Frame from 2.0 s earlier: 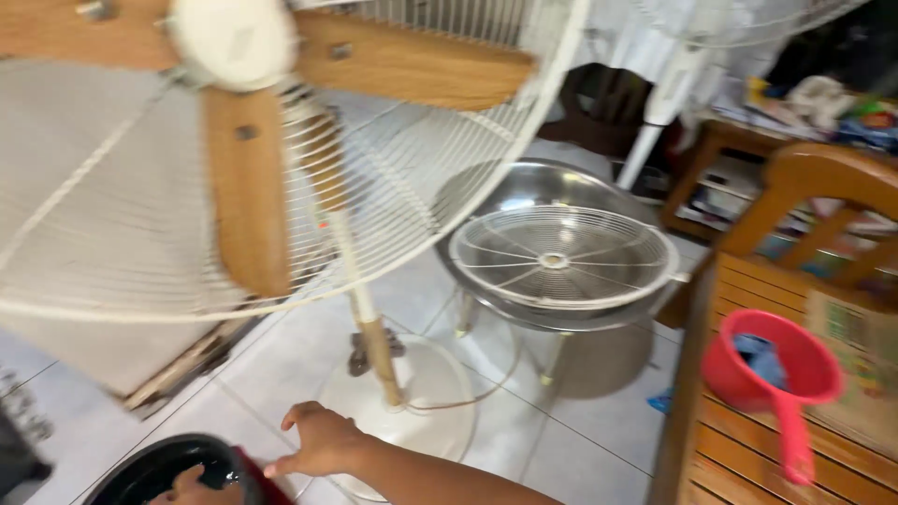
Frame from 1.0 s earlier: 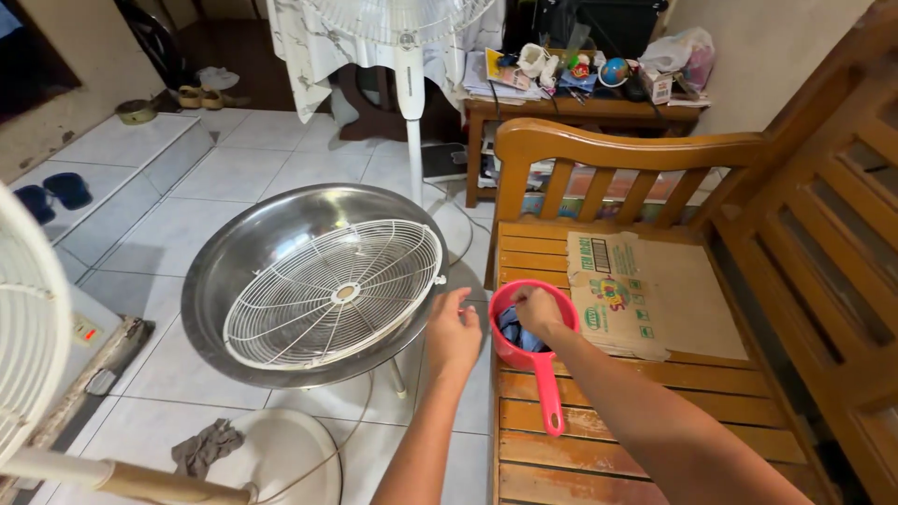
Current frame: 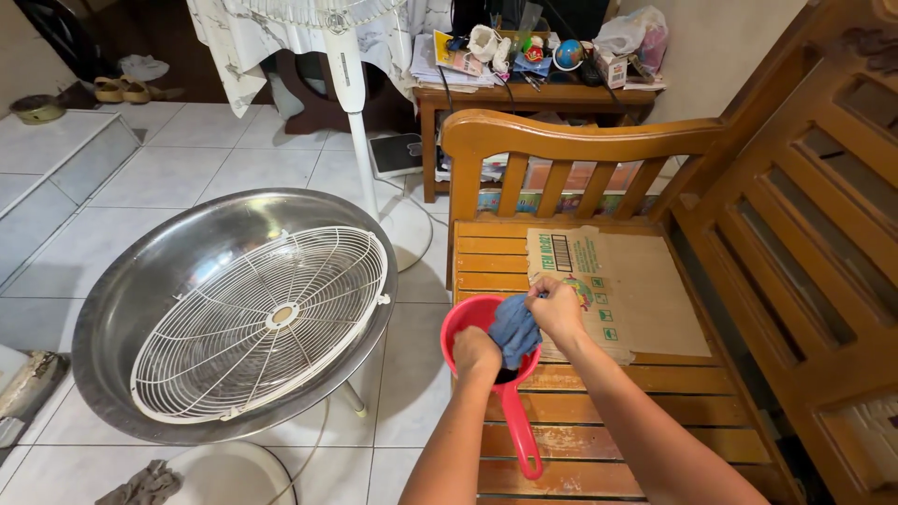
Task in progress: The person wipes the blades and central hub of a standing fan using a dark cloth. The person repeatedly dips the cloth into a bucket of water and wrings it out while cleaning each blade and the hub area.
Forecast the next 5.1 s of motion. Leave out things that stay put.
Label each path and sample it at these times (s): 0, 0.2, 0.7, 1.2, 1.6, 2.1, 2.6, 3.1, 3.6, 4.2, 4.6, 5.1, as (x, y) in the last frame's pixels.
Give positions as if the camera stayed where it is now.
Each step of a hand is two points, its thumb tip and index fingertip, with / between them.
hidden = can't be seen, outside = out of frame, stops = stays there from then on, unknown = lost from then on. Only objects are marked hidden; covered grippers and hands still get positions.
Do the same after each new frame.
dark navy cloth: (507, 375) (501, 372) (485, 365) (501, 363) (502, 372) (509, 310) (503, 351) (321, 471) outside outside outside outside
red plastic water dipper: (491, 346) (491, 346) (491, 346) (491, 346) (491, 346) (491, 346) (519, 355) (333, 480) outside outside outside outside
light blue cloth: (515, 330) (517, 332) (505, 363) (510, 317) (510, 332) (502, 370) (530, 353) (294, 495) outside outside outside outside
left hand: (484, 340)/(481, 337) (503, 367)/(493, 353) (493, 340)/(475, 328) (495, 315)/(504, 296) (496, 308)/(495, 306) (492, 246)/(490, 244) (489, 320)/(481, 312) (283, 420)/(298, 408) outside outside outside outside
right hand: (530, 299)/(532, 299) (530, 306)/(531, 303) (511, 347)/(508, 339) (508, 336)/(504, 317) (522, 339)/(529, 337) (512, 325)/(510, 309) (539, 360)/(541, 354) (376, 451)/(372, 453) outside outside outside outside

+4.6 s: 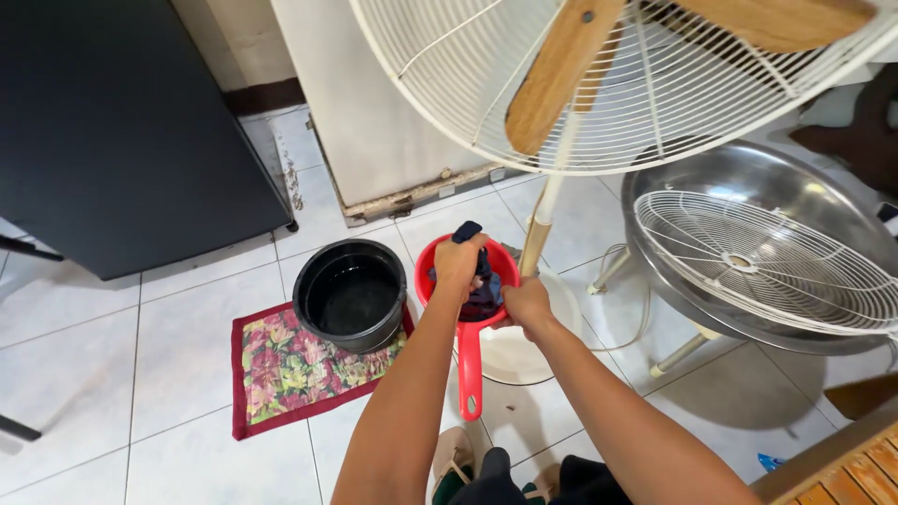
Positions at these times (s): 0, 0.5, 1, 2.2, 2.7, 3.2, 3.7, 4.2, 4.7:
dark navy cloth: (473, 245) (347, 223) (321, 232) (331, 248) (381, 269) (415, 247) (476, 174) (574, 59) (543, 29)
red plastic water dipper: (467, 286) (396, 294) (397, 280) (414, 332) (414, 332) (414, 332) (414, 332) (414, 332) hidden
light blue cloth: (481, 297) (397, 297) (396, 284) (422, 351) (422, 351) (422, 351) (422, 351) hidden hidden
wood-patterned fan blades with white hub: (603, 21) (603, 21) (603, 21) (603, 21) (603, 21) (603, 21) (603, 21) outside outside
left hand: (485, 234)/(479, 252) (358, 205)/(352, 195) (320, 216)/(320, 224) (334, 250)/(324, 245) (364, 240)/(356, 236) (417, 194)/(412, 207) (448, 114)/(447, 101) (560, 77)/(551, 28) (573, 50)/outside
right hand: (502, 289)/(497, 291) (427, 285)/(423, 292) (423, 279)/(420, 284) (394, 274)/(394, 273) (415, 234)/(419, 246) (468, 240)/(469, 225) (517, 185)/(515, 191) (644, 37)/(620, 18) (628, 8)/outside

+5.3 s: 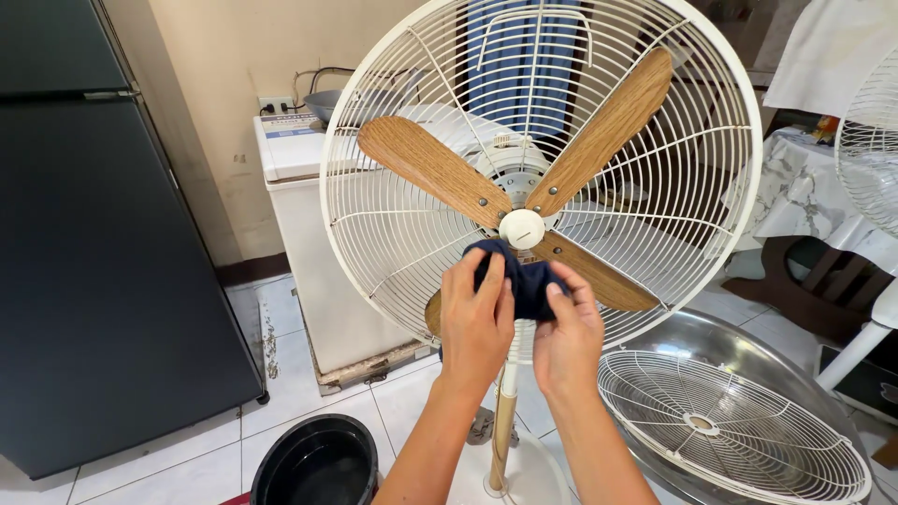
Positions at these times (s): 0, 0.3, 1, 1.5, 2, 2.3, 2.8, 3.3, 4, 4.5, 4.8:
dark navy cloth: (521, 282) (524, 276) (537, 299) (554, 320) (536, 302) (531, 300) (529, 289) (532, 292) (541, 273) (523, 284) (525, 287)
left hand: (504, 286)/(497, 256) (508, 254)/(502, 222) (518, 289)/(511, 272) (508, 258)/(499, 251) (519, 236)/(518, 239) (518, 238)/(518, 243) (518, 241)/(514, 242) (522, 236)/(513, 234) (520, 238)/(510, 236) (500, 243)/(511, 233) (499, 243)/(514, 234)
right hand: (553, 283)/(554, 260) (550, 265)/(553, 232) (552, 296)/(575, 267) (578, 255)/(581, 229) (550, 233)/(552, 215) (548, 254)/(556, 225) (540, 237)/(535, 211) (547, 264)/(554, 221) (563, 232)/(580, 221) (545, 247)/(534, 207) (548, 265)/(528, 232)

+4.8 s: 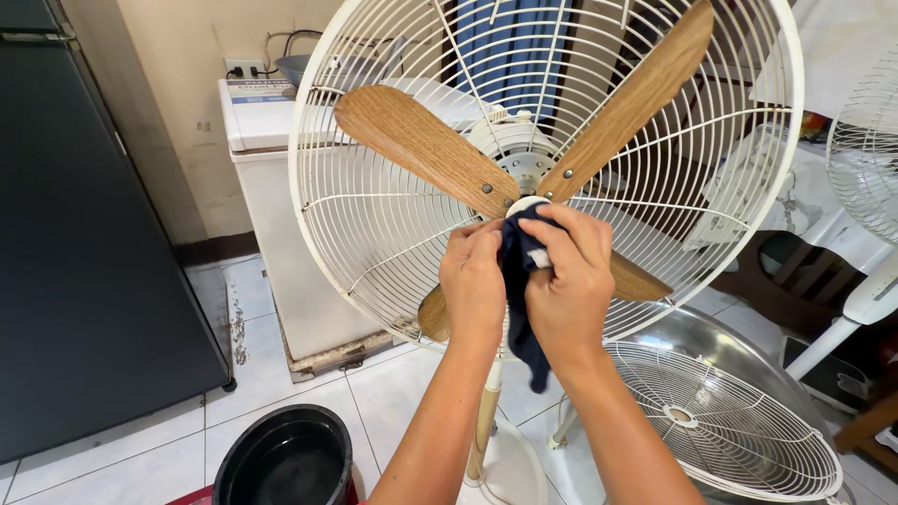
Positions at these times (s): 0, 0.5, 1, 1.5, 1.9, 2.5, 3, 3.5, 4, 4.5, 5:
dark navy cloth: (522, 288) (518, 338) (496, 255) (521, 238) (518, 221) (508, 253) (502, 226) (457, 239) (458, 231) (420, 238) (337, 222)
left hand: (491, 235)/(507, 225) (508, 277)/(505, 274) (474, 223)/(468, 219) (513, 238)/(511, 200) (513, 232)/(517, 185) (502, 265)/(496, 232) (499, 252)/(494, 215) (467, 264)/(462, 213) (463, 259)/(460, 208) (415, 269)/(420, 217) (342, 244)/(326, 205)
right hand: (547, 263)/(528, 224) (527, 293)/(522, 257) (526, 250)/(562, 203) (519, 239)/(543, 196) (519, 243)/(540, 198) (523, 247)/(544, 202) (518, 249)/(542, 217) stops

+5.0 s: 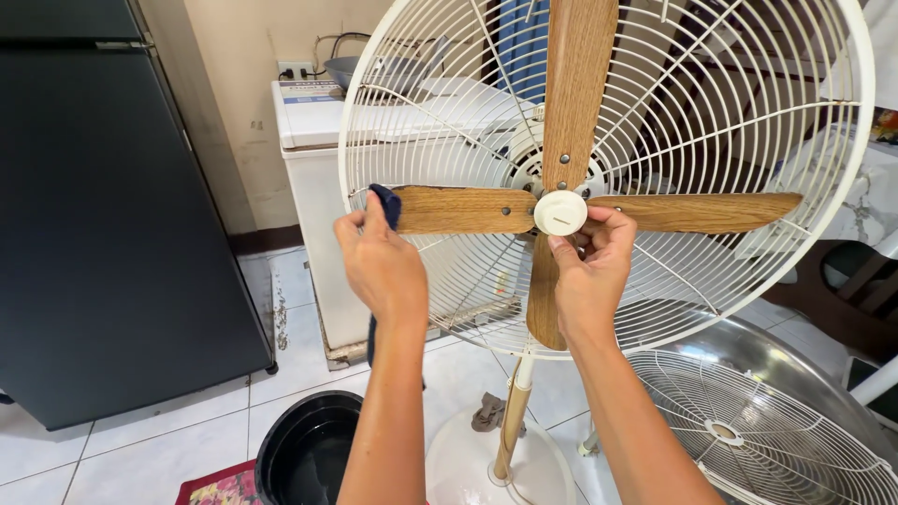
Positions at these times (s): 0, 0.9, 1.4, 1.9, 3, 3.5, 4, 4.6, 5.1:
dark navy cloth: (384, 210) (542, 286) (569, 209) (542, 256) (556, 315) (563, 289) (557, 330) (554, 343) (553, 326)
left hand: (389, 231)/(376, 194) (530, 242)/(537, 201) (551, 244)/(580, 200) (525, 274)/(531, 243) (546, 322)/(549, 300) (564, 304)/(566, 265) (553, 333)/(552, 314) (545, 348)/(549, 335) (545, 333)/(545, 314)
right hand: (551, 239)/(586, 213) (554, 248)/(586, 215) (564, 252)/(583, 210) (586, 289)/(608, 238) (616, 267)/(579, 255) (613, 271)/(581, 261) stops

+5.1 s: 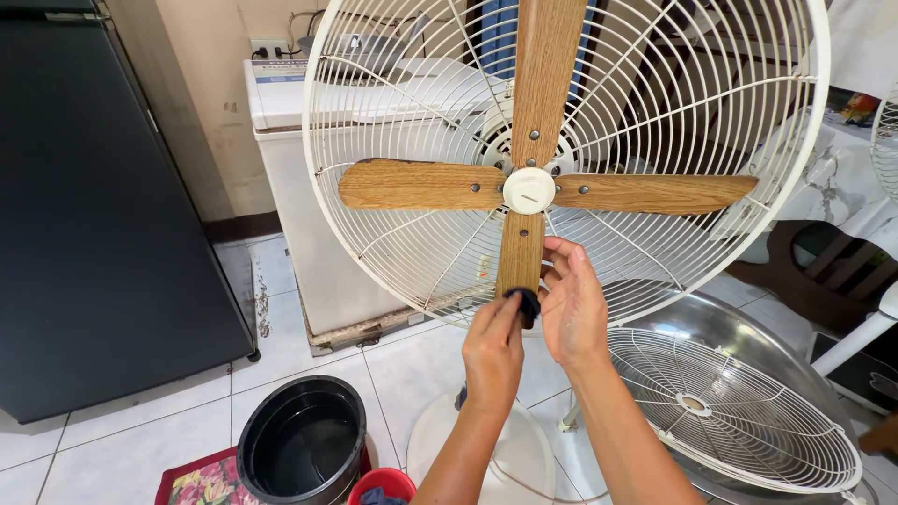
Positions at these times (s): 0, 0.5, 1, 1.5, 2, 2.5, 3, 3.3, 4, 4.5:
dark navy cloth: (522, 307) (521, 310) (523, 235) (515, 229) (512, 220) (534, 255) (550, 231) (535, 238) (540, 254) (535, 323)
left hand: (514, 314)/(514, 295) (513, 309)/(514, 288) (512, 252)/(511, 224) (502, 244)/(499, 221) (502, 237)/(501, 207) (528, 267)/(525, 246) (544, 257)/(540, 222) (530, 260)/(526, 226) (537, 269)/(536, 231) (527, 340)/(534, 308)
right hand: (579, 251)/(543, 241) (578, 251)/(543, 243) (577, 252)/(543, 243) (558, 251)/(526, 243) (667, 217)/(666, 202) (653, 215)/(643, 198) (614, 226)/(566, 236) (599, 229)/(554, 239) (587, 237)/(549, 243) (585, 239)/(544, 246)

